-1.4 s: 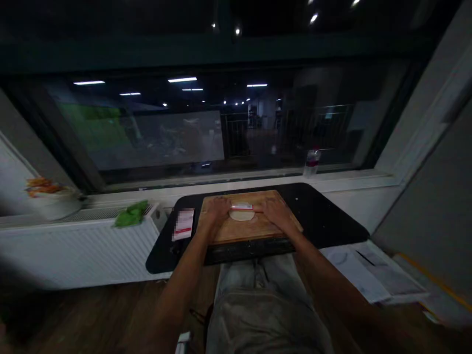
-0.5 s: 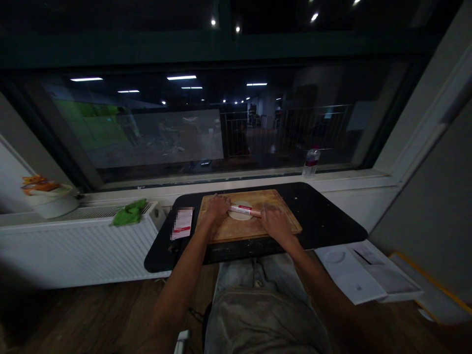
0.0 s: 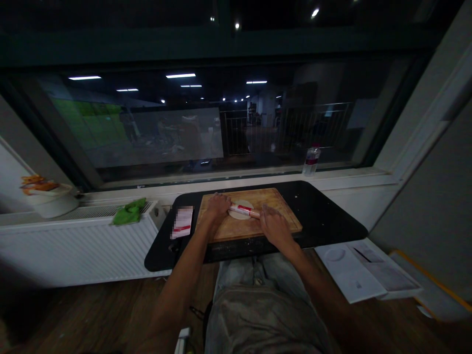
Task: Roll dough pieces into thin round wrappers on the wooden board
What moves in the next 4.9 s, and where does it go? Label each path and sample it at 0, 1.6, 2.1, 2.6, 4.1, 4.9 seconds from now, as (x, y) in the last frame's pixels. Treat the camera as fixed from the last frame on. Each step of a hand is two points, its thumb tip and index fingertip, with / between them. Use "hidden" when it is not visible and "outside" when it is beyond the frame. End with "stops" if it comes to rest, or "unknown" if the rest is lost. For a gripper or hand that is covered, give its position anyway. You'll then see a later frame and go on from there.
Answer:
right hand: (262, 213)/(261, 207) (264, 200)/(263, 200) (264, 195)/(262, 193) (265, 199)/(265, 201) (264, 198)/(263, 199) (266, 202)/(265, 204)

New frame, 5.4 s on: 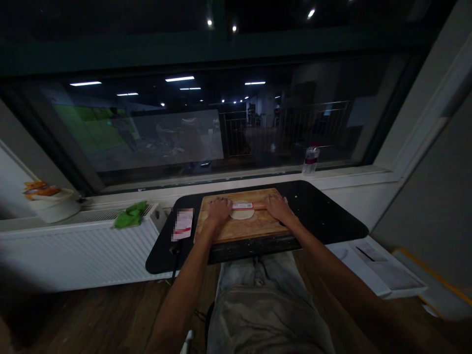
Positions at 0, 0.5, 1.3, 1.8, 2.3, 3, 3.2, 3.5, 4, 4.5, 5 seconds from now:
wooden rolling pin with red and white label: (244, 206) (244, 208) (245, 191) (245, 193) (244, 193) (248, 194) (249, 197) stops
left hand: (228, 204)/(227, 204) (228, 202)/(229, 198) (231, 202)/(231, 201) (240, 208)/(240, 202) (252, 221)/(246, 201) (247, 219)/(242, 201) (248, 221)/(243, 202) (250, 221)/(246, 202) (250, 221)/(245, 206) stops
right hand: (267, 200)/(264, 203) (264, 206)/(261, 206) (258, 200)/(256, 194) (256, 201)/(254, 194) (256, 201)/(253, 195) (258, 201)/(257, 196) (258, 201)/(257, 196) (259, 203)/(259, 201) (253, 201)/(253, 202) stops

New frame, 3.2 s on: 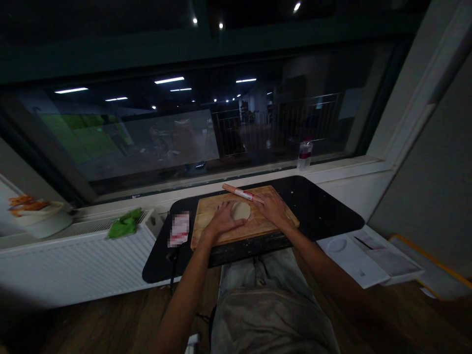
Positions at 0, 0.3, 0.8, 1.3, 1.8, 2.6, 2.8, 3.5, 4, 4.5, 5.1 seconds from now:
right hand: (255, 200)/(254, 195) (256, 202)/(256, 200) (249, 200)/(250, 200) stops

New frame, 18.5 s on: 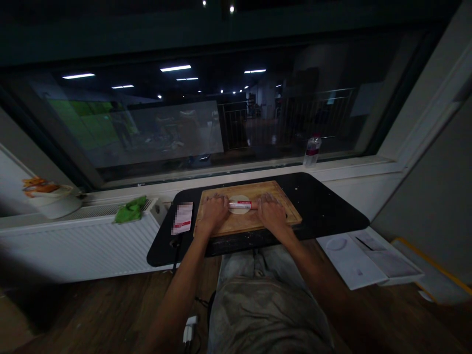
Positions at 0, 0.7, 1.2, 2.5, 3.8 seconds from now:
right hand: (259, 199)/(262, 196) (257, 197)/(260, 193) (255, 189)/(257, 193) (261, 207)/(260, 200) (258, 195)/(262, 200)

